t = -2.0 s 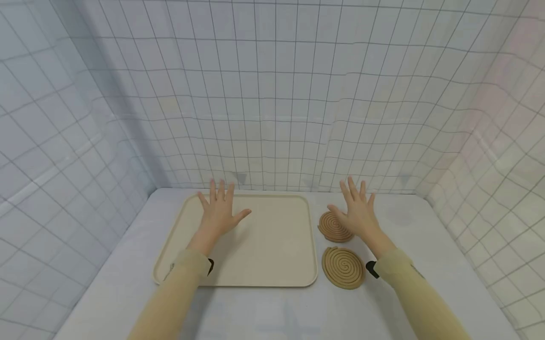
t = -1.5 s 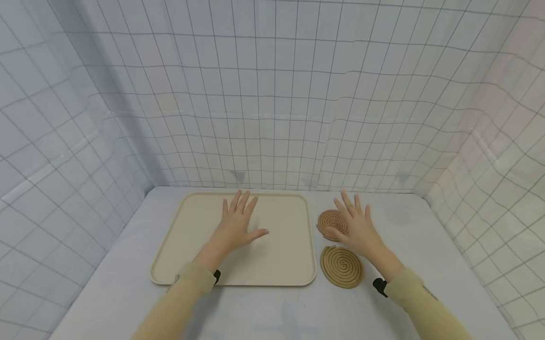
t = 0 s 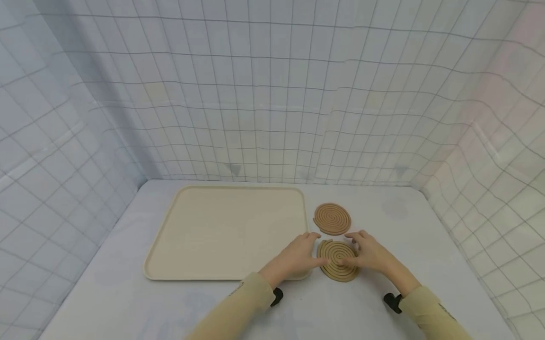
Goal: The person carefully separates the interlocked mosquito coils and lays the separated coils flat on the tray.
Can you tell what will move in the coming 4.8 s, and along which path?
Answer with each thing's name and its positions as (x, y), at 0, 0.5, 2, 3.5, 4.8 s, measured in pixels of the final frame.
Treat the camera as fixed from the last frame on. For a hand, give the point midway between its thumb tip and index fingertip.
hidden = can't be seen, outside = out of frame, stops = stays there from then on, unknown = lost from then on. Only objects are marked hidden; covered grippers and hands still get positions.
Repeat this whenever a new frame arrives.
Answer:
tan spiral mosquito coil: (338, 261) (340, 260) (342, 260) (295, 223) (274, 221)
tan spiral mosquito coil: (338, 261) (340, 260) (342, 260) (295, 223) (273, 221)
left hand: (315, 247) (316, 253) (322, 251) (278, 212) (265, 218)
right hand: (333, 249) (335, 254) (335, 251) (290, 221) (282, 215)

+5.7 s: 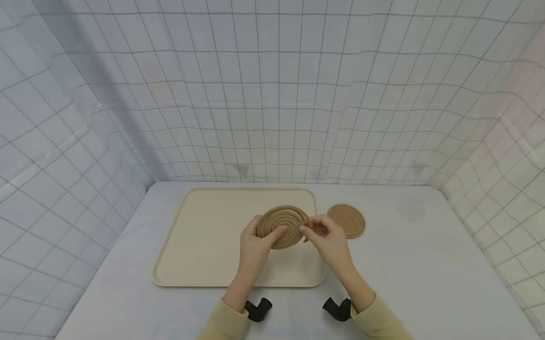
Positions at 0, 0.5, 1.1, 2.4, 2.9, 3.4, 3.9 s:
left hand: (274, 224) (272, 225) (275, 232) (271, 232) (265, 228) (270, 230) (263, 227)
right hand: (293, 227) (290, 229) (286, 228) (286, 234) (282, 238) (285, 242) (287, 243)

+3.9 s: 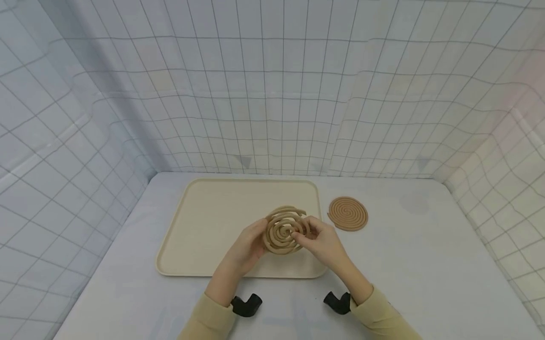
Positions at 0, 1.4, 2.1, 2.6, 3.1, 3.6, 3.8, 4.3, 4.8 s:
tan spiral mosquito coil: (285, 231) (280, 237) (280, 233) (281, 236) (280, 241) (284, 245) (290, 244) (297, 246) (299, 246)
tan spiral mosquito coil: (284, 230) (276, 238) (277, 234) (274, 230) (267, 231) (261, 231) (257, 230) (256, 238) (252, 241)

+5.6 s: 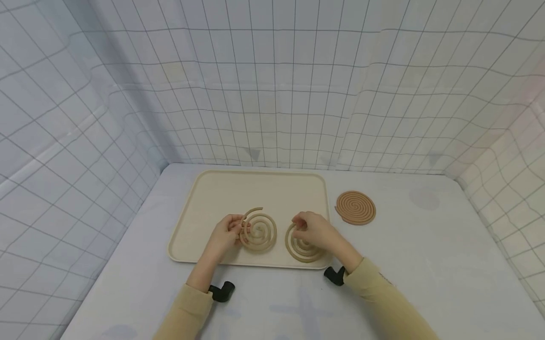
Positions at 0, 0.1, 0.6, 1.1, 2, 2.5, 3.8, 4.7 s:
tan spiral mosquito coil: (257, 230) (256, 231) (255, 232) (260, 244) (256, 240) stops
reddish-brown interlocked mosquito coil pair: (356, 208) (356, 208) (356, 208) (356, 208) (356, 208) (356, 208) (354, 208) (323, 204)
left hand: (234, 221) (234, 221) (234, 224) (233, 228) (232, 232) (235, 223) (337, 216) (299, 194)
right hand: (285, 228) (277, 228) (265, 230) (265, 233) (294, 222) (305, 213) (352, 197) (335, 208)

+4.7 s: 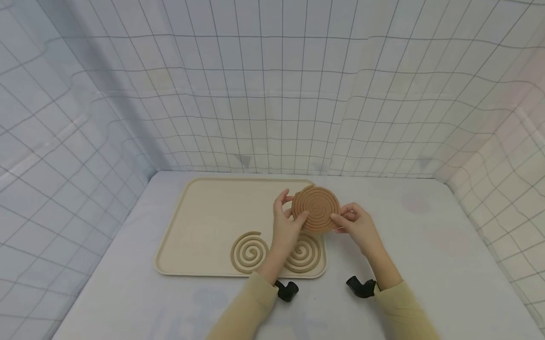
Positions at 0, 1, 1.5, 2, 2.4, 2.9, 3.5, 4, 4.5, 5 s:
reddish-brown interlocked mosquito coil pair: (315, 211) (289, 218) (296, 228) (286, 224) (284, 226) (284, 228) (283, 228) (289, 237) (280, 226) (276, 225)
left hand: (290, 200) (278, 210) (285, 222) (275, 217) (276, 220) (277, 221) (275, 222) (284, 233) (268, 220) (263, 220)
right hand: (327, 214) (298, 222) (303, 213) (301, 217) (298, 219) (295, 223) (290, 232) (286, 230) (286, 230) (279, 237)

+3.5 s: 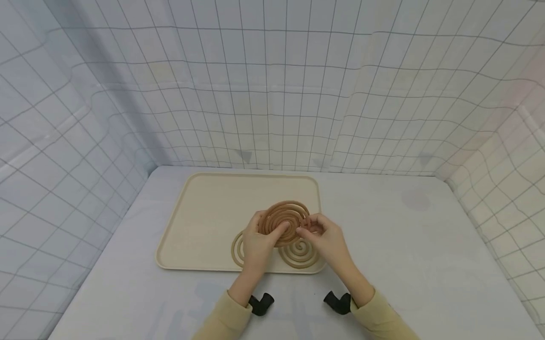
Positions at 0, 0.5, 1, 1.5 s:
reddish-brown interlocked mosquito coil pair: (284, 224) (290, 233) (281, 223) (277, 222)
left hand: (276, 219) (286, 229) (269, 216) (264, 216)
right hand: (291, 228) (287, 226) (287, 226) (280, 233)

